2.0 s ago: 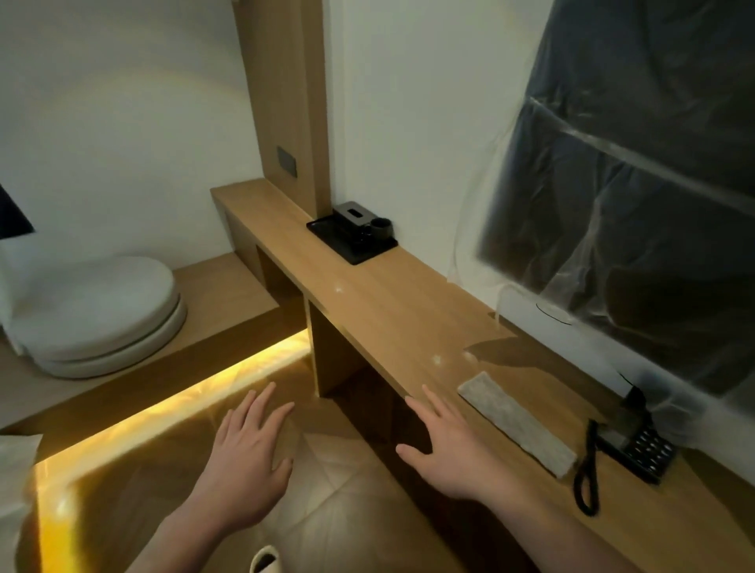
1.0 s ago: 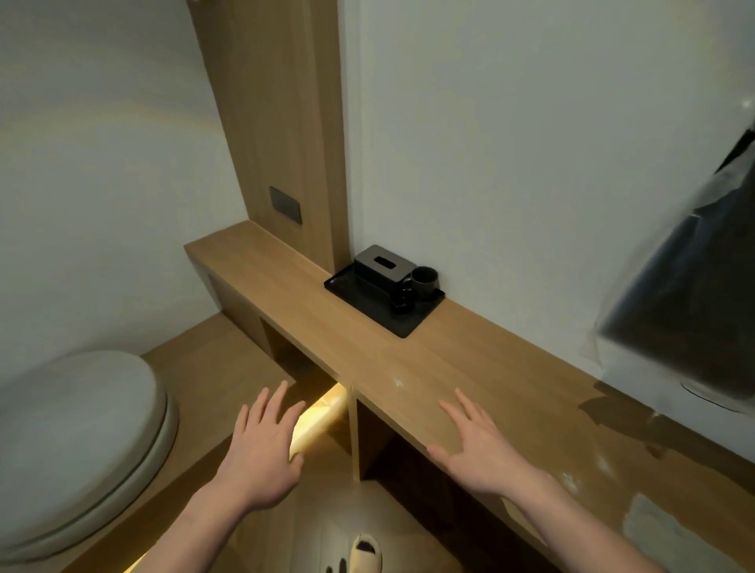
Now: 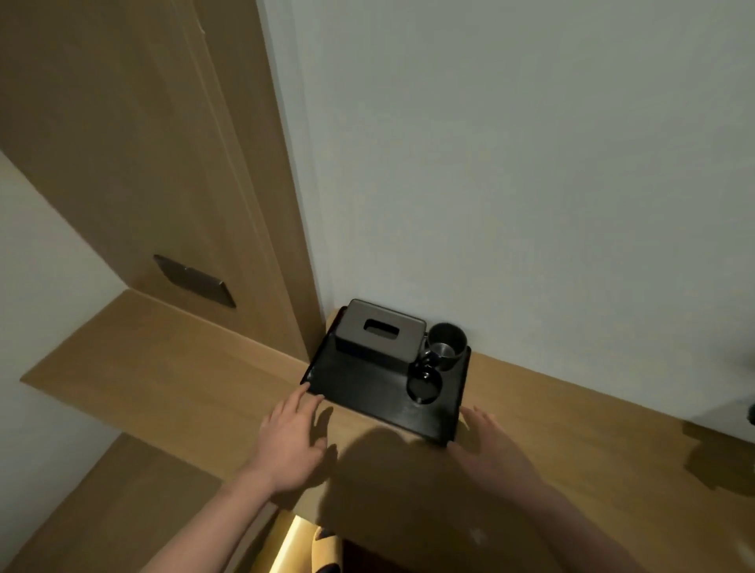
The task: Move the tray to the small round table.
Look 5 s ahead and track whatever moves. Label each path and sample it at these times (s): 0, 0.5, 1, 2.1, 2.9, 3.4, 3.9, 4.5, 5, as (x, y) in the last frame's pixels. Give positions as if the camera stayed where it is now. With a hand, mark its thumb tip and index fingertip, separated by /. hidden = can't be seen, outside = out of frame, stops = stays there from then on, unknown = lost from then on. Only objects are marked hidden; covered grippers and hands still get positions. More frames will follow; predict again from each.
black tray with tissue box, mug and ashtray: (387, 373) (387, 373) (389, 372) (413, 384) (463, 493) outside outside hidden hidden
left hand: (325, 435)/(321, 386) (330, 381)/(325, 349) (320, 374)/(309, 371) (329, 391)/(332, 387) (353, 447)/(362, 447) outside outside outside unknown
right hand: (451, 439)/(458, 402) (444, 411)/(458, 389) (453, 405)/(462, 396) (490, 411)/(494, 403) outside outside unknown

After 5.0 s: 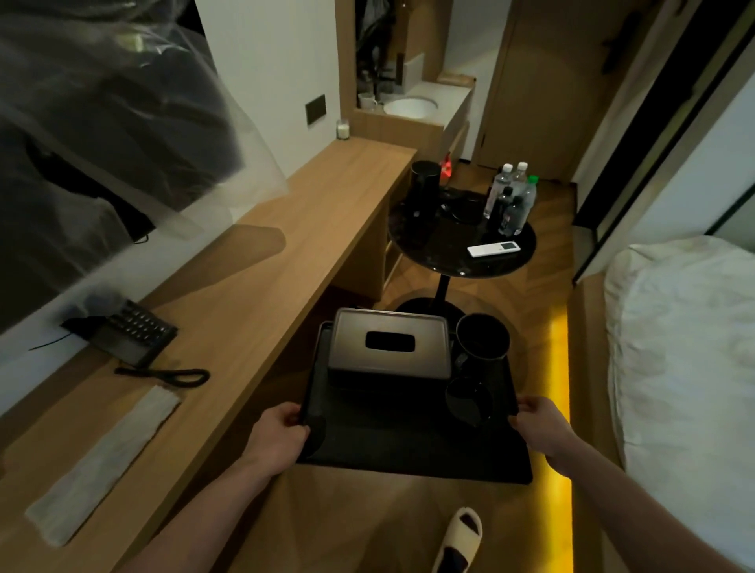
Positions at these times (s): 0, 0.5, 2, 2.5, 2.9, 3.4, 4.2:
black tray with tissue box, mug and ashtray: (413, 402) (463, 319) (432, 236) (423, 234) (416, 237) (412, 237) (429, 236)
left hand: (307, 427)/(306, 407) (380, 355)/(378, 344) (390, 268)/(390, 261) (387, 267)/(387, 260) (382, 269)/(380, 264) (375, 269)/(374, 264) (402, 273)/(399, 269)
right hand: (512, 424)/(509, 407) (533, 329)/(529, 318) (476, 238)/(474, 235) (461, 234)/(461, 232) (453, 236)/(450, 234) (453, 238)/(450, 236) (469, 229)/(465, 223)

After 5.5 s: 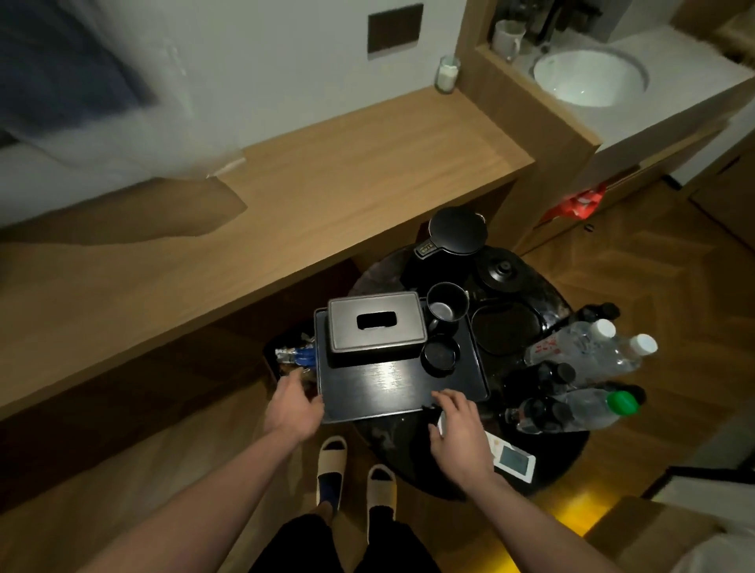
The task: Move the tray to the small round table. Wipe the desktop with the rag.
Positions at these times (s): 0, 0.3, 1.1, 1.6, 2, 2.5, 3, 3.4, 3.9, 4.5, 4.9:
left hand: (320, 394)/(301, 365) (251, 428)/(230, 390) outside outside outside outside unknown
right hand: (432, 425)/(434, 391) (349, 407)/(344, 367) outside outside outside outside unknown

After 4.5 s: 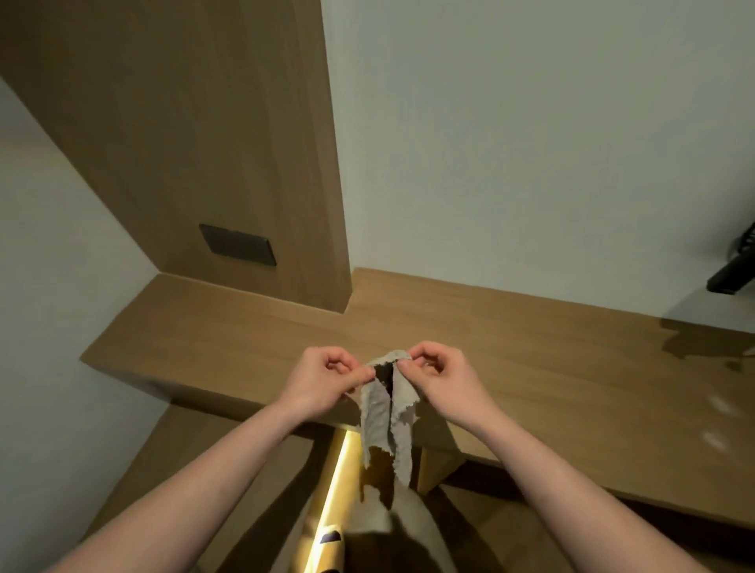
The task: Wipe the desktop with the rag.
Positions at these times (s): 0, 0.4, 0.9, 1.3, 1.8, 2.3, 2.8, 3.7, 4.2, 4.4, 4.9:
light grey rag: (388, 411) (368, 316) (358, 380) (360, 397) (427, 414) (493, 425) (555, 428) (564, 435) (694, 480) (704, 475) outside
left hand: (372, 370)/(361, 376) (356, 322)/(352, 301) (322, 408)/(322, 401) (302, 406)/(306, 377) (355, 406)/(361, 373) (404, 405)/(404, 371) (465, 429)/(458, 390) (465, 431)/(461, 388) (533, 449)/(526, 405) (564, 454)/(553, 407) (605, 467)/(584, 414)
right hand: (397, 362)/(401, 371) (373, 279)/(373, 285) (393, 430)/(384, 417) (324, 418)/(350, 383) (413, 426)/(426, 401) (479, 435)/(494, 406) (514, 435)/(532, 399) (534, 431)/(531, 402) (685, 491)/(684, 456) (673, 472)/(666, 441) outside

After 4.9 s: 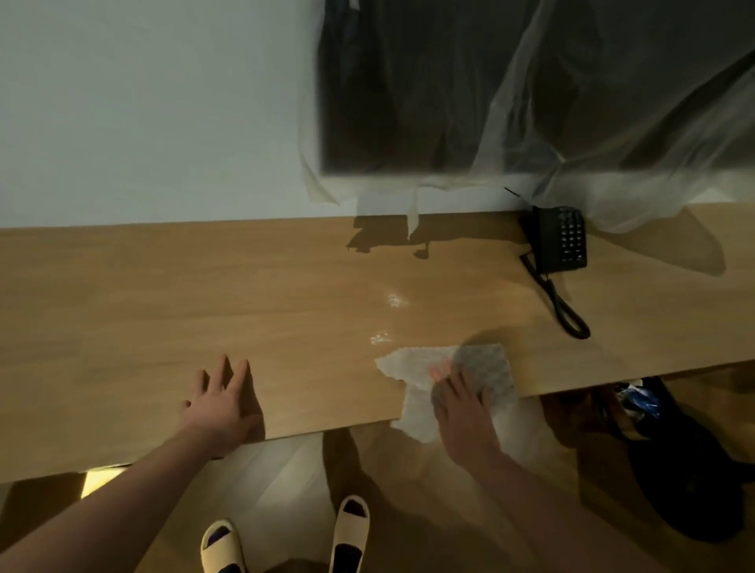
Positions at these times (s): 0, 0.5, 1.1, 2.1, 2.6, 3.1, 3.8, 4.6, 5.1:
light grey rag: (449, 386) (513, 370) (498, 360) (466, 359) (420, 355) (276, 389) (404, 355) (162, 415) outside
left hand: (260, 413)/(242, 358) (256, 416)/(240, 360) (259, 415)/(244, 361) (260, 413)/(245, 360) (260, 413)/(244, 359) (174, 411)/(168, 364) (96, 438)/(86, 380) (47, 465)/(53, 402) outside
right hand: (441, 398)/(438, 369) (483, 387)/(489, 364) (543, 338)/(538, 327) (497, 331)/(483, 342) (402, 352)/(412, 327) (244, 395)/(253, 360) (410, 362)/(413, 328) (135, 440)/(138, 395) outside

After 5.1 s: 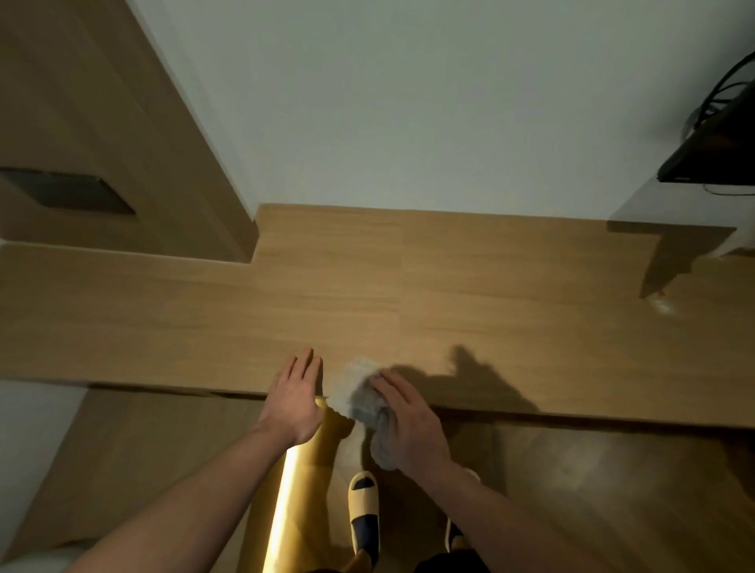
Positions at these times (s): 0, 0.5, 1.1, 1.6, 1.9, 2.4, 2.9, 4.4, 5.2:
light grey rag: (369, 409) (363, 384) (526, 357) (469, 339) (593, 343) (632, 339) (647, 350) (651, 308) (714, 303)
left hand: (316, 400)/(315, 350) (287, 400)/(273, 356) (357, 391)/(354, 340) (396, 386)/(385, 337) (448, 376)/(439, 332) (498, 371)/(488, 328) (520, 376)/(512, 332) (590, 384)/(563, 332) (596, 382)/(571, 333)
right hand: (383, 413)/(374, 376) (331, 393)/(308, 363) (538, 345)/(516, 314) (471, 386)/(443, 345) (590, 380)/(568, 342) (619, 352)/(611, 320) (625, 374)/(613, 344) (648, 300)/(633, 278) (677, 316)/(690, 297)

